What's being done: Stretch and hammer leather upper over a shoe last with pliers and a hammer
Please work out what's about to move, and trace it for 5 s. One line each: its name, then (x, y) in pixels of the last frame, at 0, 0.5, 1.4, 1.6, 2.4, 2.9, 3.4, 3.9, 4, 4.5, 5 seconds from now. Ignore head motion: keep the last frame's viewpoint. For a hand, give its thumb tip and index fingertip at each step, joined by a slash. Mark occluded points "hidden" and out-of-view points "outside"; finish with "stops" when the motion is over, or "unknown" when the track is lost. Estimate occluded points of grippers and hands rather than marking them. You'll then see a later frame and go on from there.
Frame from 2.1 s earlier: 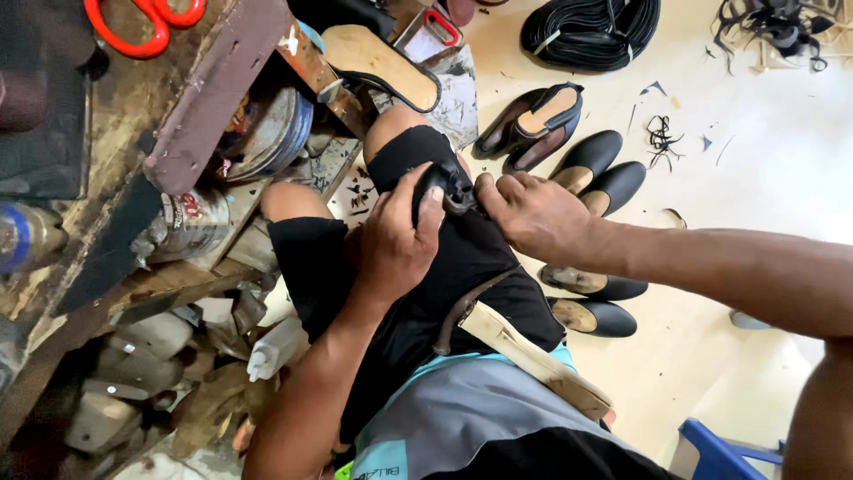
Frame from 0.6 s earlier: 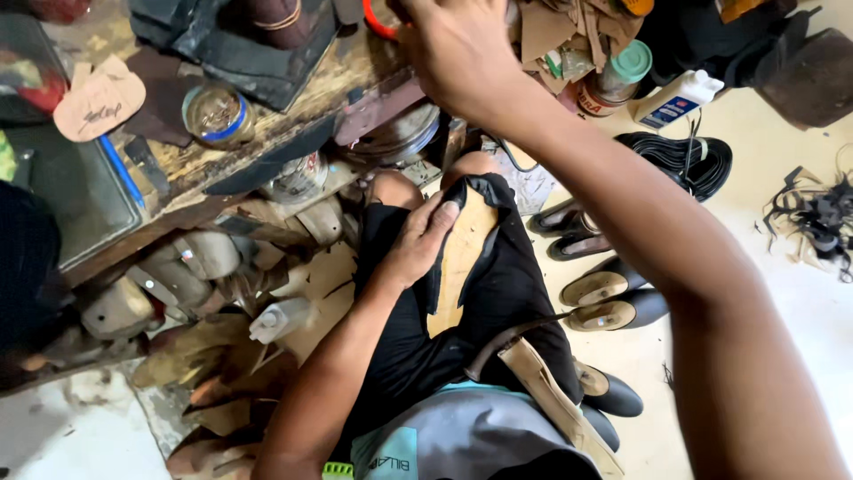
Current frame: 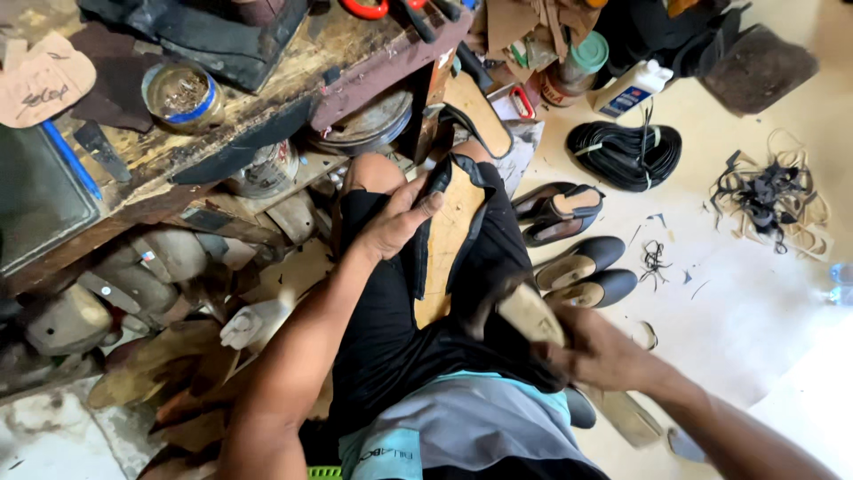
shoe last with black leather upper: (448, 233) (430, 233) (428, 228) (427, 220) (429, 209) (426, 211) (426, 212) (430, 210) (439, 206) (486, 220) (481, 209)
black lasting pliers: (426, 13) (426, 13) (426, 13) (426, 13) (426, 13) (426, 13) (426, 13) outside (542, 2) (541, 215) (536, 192)
wooden-handled cobbler's hammer: (560, 347) (501, 230) (498, 242) (522, 365) stops
left hand: (439, 189)/(446, 177) (398, 128)/(455, 154) (419, 154)/(426, 146) (431, 186)/(418, 146) (407, 165)/(413, 138) (424, 172)/(418, 125) (430, 180)/(420, 135) (440, 195)/(419, 137) (453, 205)/(432, 144) (496, 222)/(487, 181) (491, 216)/(488, 182)
right hand: (538, 345)/(539, 338) (484, 229)/(495, 228) (489, 274)/(499, 275) (524, 346)/(554, 354) (427, 158)/(428, 143) (428, 159)/(431, 148) (404, 76)/(405, 40) (424, 35)/(427, 6) (480, 109)/(482, 105) (511, 237)/(532, 274) (524, 230)/(541, 239)

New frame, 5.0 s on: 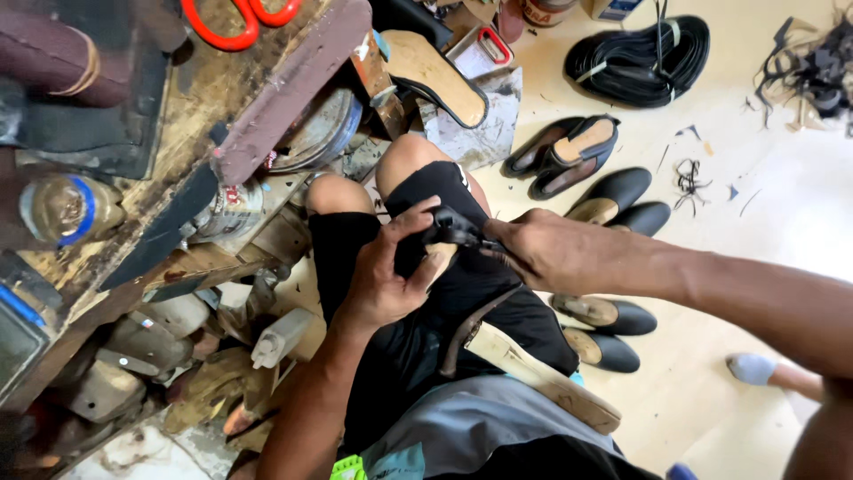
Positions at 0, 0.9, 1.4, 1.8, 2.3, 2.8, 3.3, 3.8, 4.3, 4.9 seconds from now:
shoe last with black leather upper: (433, 253) (430, 275) (431, 271) (444, 266) (483, 218) (472, 232) (463, 242) (470, 245) (476, 244) (477, 244)
black lasting pliers: (480, 241) (472, 277) (489, 250) (500, 249) (520, 230) (510, 233) (506, 241) (511, 248) stops
left hand: (448, 256)/(435, 221) (443, 264)/(436, 228) (451, 255)/(444, 219) (467, 266)/(460, 226) (492, 240)/(475, 195) (472, 242)/(478, 206) (473, 245)/(473, 204) (473, 248)/(477, 206) (481, 248)/(488, 205) (478, 241)/(492, 205)
right hand: (490, 263)/(514, 265) (462, 290)/(496, 336) (486, 265)/(531, 290) (510, 259)/(544, 278) (567, 268)/(546, 204) (555, 265)/(534, 211) (541, 273)/(532, 215) (552, 252)/(537, 223) (549, 244)/(538, 225) (547, 246)/(535, 225)

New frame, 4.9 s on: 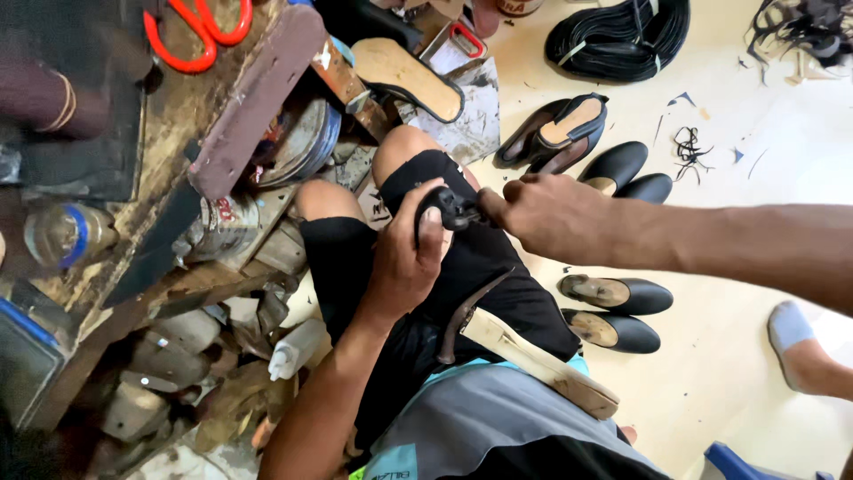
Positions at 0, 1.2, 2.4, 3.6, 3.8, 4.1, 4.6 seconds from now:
shoe last with black leather upper: (437, 216) (423, 243) (420, 261) (421, 268) (407, 274) (405, 273) (424, 266)
black lasting pliers: (477, 213) (475, 235) (470, 258) (465, 270) (453, 265) (447, 265) (470, 272)
left hand: (435, 212)/(448, 177) (422, 223)/(430, 183) (412, 248)/(413, 206) (406, 254)/(421, 220) (392, 256)/(410, 222) (385, 253)/(405, 221) (412, 255)/(420, 222)
right hand: (509, 210)/(497, 192) (497, 242)/(490, 234) (488, 280)/(488, 265) (477, 284)/(483, 270) (445, 287)/(473, 304) (443, 285)/(474, 304) (483, 291)/(484, 277)

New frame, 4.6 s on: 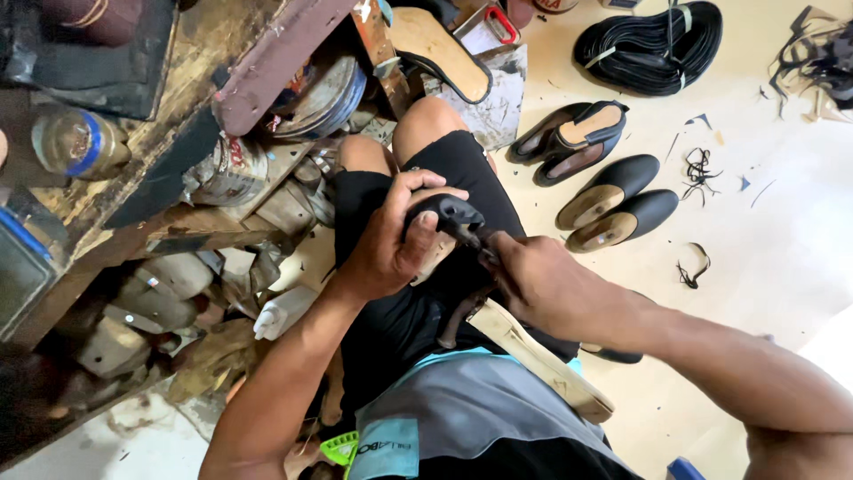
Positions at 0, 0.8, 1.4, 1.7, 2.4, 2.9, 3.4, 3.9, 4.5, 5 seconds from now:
shoe last with black leather upper: (441, 233) (441, 243) (440, 235) (434, 240) (427, 235) (420, 244) (418, 240) (417, 244) (416, 246) (384, 257)
black lasting pliers: (482, 249) (482, 250) (483, 249) (469, 238) (466, 248) (465, 245) (458, 254) (469, 243) (458, 257) (466, 288)
left hand: (432, 219)/(443, 190) (435, 226)/(441, 194) (431, 221)/(433, 196) (426, 217)/(430, 190) (423, 219)/(422, 190) (412, 227)/(411, 198) (412, 224)/(420, 196) (405, 231)/(414, 205) (409, 224)/(416, 202) (376, 235)/(391, 215)
right hand: (493, 269)/(495, 257) (496, 267)/(492, 251) (503, 263)/(498, 245) (493, 254)/(491, 236) (477, 275)/(478, 259) (458, 266)/(485, 282) (465, 273)/(474, 269) (457, 268)/(506, 279) (457, 272)/(472, 272) (455, 285)/(494, 290)

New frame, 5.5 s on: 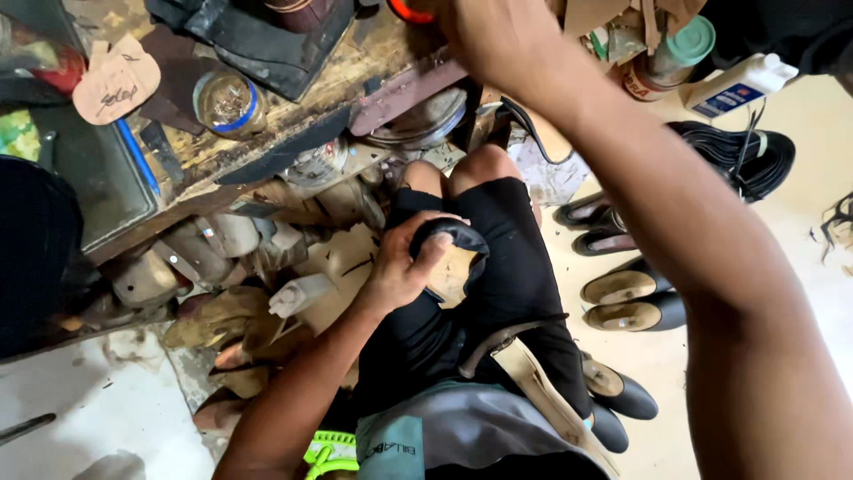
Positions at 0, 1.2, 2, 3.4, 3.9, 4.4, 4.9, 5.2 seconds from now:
shoe last with black leather upper: (450, 260) (564, 228) (557, 222) (430, 243) (439, 255) (440, 256) (446, 246) (431, 251)
wooden-handled cobbler's hammer: (541, 392) (629, 370) (659, 271) (578, 246) (494, 234) (475, 232) (499, 228) (525, 386)
left hand: (444, 235)/(456, 222) (581, 234)/(577, 209) (574, 225)/(573, 204) (447, 206)/(443, 184) (451, 210)/(443, 191) (459, 230)/(446, 187) (466, 230)/(444, 165) (435, 223)/(431, 172)

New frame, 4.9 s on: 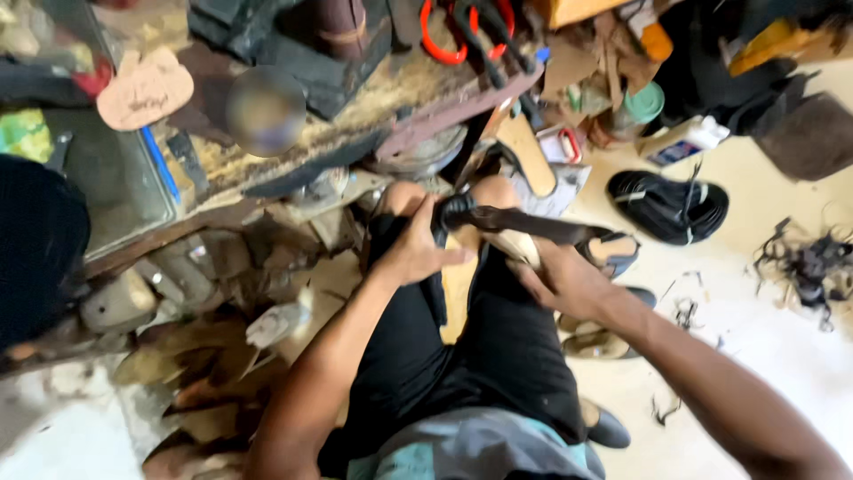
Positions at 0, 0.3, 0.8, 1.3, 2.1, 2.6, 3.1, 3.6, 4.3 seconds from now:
shoe last with black leather upper: (454, 269) (451, 270) (421, 255) (411, 263) (416, 261) (424, 260) (450, 281) (473, 257) (474, 257)
black lasting pliers: (485, 35) (485, 35) (485, 35) (485, 35) (507, 154) (462, 302) (467, 326) (477, 318) (469, 307)
wooden-handled cobbler's hammer: (522, 247) (536, 402) (542, 412) stops
left hand: (476, 253)/(453, 194) (456, 243)/(454, 197) (390, 232)/(356, 204) (370, 247)/(357, 219) (374, 253)/(359, 223) (393, 266)/(378, 235) (417, 296)/(440, 267) (445, 284)/(454, 256) (443, 282)/(453, 248)
right hand: (521, 274)/(519, 263) (541, 414)/(540, 412) (473, 305)/(477, 258) (459, 260)/(466, 222) (490, 183)/(483, 166) (446, 311)/(457, 340) (461, 343)/(455, 319) (502, 327)/(492, 298) (483, 316)/(475, 290)

